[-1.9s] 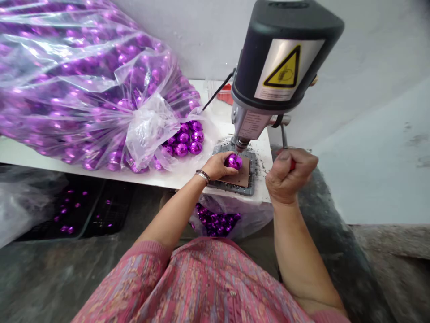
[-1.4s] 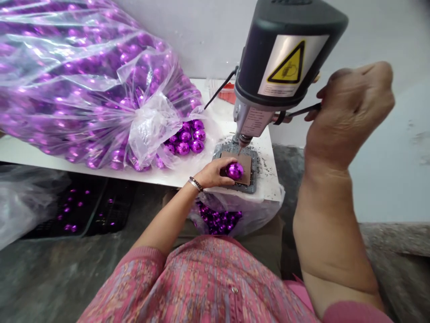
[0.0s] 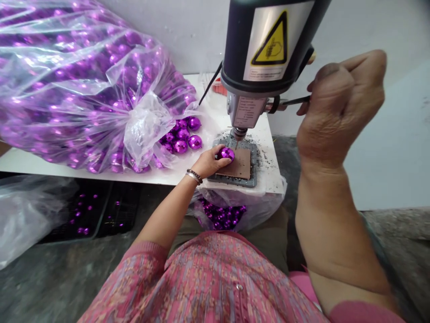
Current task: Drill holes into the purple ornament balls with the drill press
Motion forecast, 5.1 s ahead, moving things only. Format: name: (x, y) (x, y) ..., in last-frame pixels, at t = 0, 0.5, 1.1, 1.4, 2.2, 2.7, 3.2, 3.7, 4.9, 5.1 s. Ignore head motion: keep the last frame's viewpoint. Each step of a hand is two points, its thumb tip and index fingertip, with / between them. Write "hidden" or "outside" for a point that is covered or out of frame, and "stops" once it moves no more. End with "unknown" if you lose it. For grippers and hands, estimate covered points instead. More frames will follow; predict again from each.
drill press lever with red knob: (302, 100) (303, 101) (297, 122) (293, 127) (304, 100) (301, 104) (301, 107) (300, 107) (296, 124) (294, 127)
purple ornament ball: (226, 156) (236, 155) (235, 156) (236, 155) (232, 162) hidden hidden hidden hidden hidden
purple ornament ball: (195, 143) (195, 143) (195, 143) (195, 143) (195, 143) (196, 140) (206, 143) (218, 147) (235, 156) (235, 155)
left hand: (230, 160)/(228, 148) (236, 162)/(237, 149) (236, 163)/(236, 148) (236, 163)/(234, 148) (235, 171)/(235, 154) (197, 143)/(201, 130) (208, 144)/(206, 143) (219, 143)/(219, 137) (239, 163)/(237, 148) (239, 162)/(237, 149)
right hand: (337, 61)/(326, 88) (330, 67)/(330, 86) (298, 124)/(294, 128) (294, 132)/(289, 134) (349, 49)/(332, 81) (339, 69)/(322, 96) (334, 80)/(319, 102) (328, 82)/(316, 104) (300, 125)/(293, 128) (295, 130)/(289, 131)

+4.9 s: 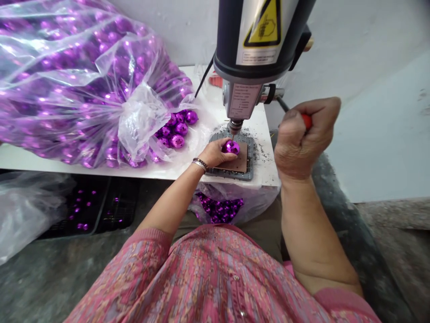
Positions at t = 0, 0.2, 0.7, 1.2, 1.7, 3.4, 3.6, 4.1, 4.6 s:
drill press lever with red knob: (292, 113) (290, 117) (284, 117) (297, 88) (296, 92) (303, 63) (303, 85) (288, 117) (295, 99)
purple ornament ball: (232, 149) (232, 148) (233, 148) (235, 187) hidden hidden hidden hidden hidden
purple ornament ball: (177, 142) (177, 142) (177, 142) (177, 142) (178, 142) (231, 149) stops
left hand: (236, 157)/(234, 142) (236, 156)/(234, 142) (237, 157)/(235, 146) (234, 198)/(242, 177) (181, 135)/(181, 134) (235, 157)/(233, 141) (235, 157)/(233, 145) (235, 158)/(232, 141) (234, 159)/(232, 142)
right hand: (295, 114)/(289, 117) (290, 120)/(285, 121) (289, 124)/(285, 126) (334, 42)/(317, 75) (333, 54)/(316, 83) outside/(325, 20) (317, 53)/(324, 71) (289, 119)/(285, 122) (316, 83)/(301, 101)

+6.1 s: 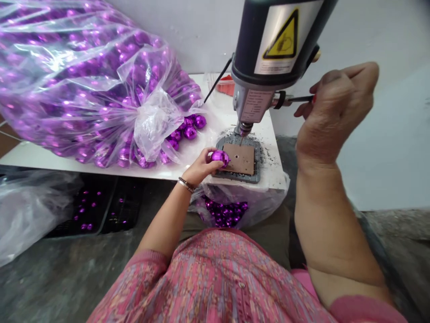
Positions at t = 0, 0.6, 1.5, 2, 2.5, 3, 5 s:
drill press lever with red knob: (306, 99) (308, 98) (300, 115) (295, 122) (307, 96) (304, 99) (310, 74)
purple ornament ball: (219, 159) (232, 151) (239, 151) (239, 152) (234, 164) hidden hidden
purple ornament ball: (190, 133) (190, 133) (190, 133) (190, 133) (190, 133) (193, 137) (238, 151)
left hand: (225, 162)/(220, 150) (236, 157)/(231, 143) (242, 160)/(240, 149) (243, 161)/(241, 150) (239, 175)/(240, 158) (203, 138)/(200, 131) (242, 158)/(239, 151)
right hand: (335, 73)/(326, 92) (330, 68)/(328, 87) (303, 116)/(300, 121) (293, 131)/(288, 132) (346, 55)/(328, 82) (341, 74)/(325, 92) outside/(334, 38)

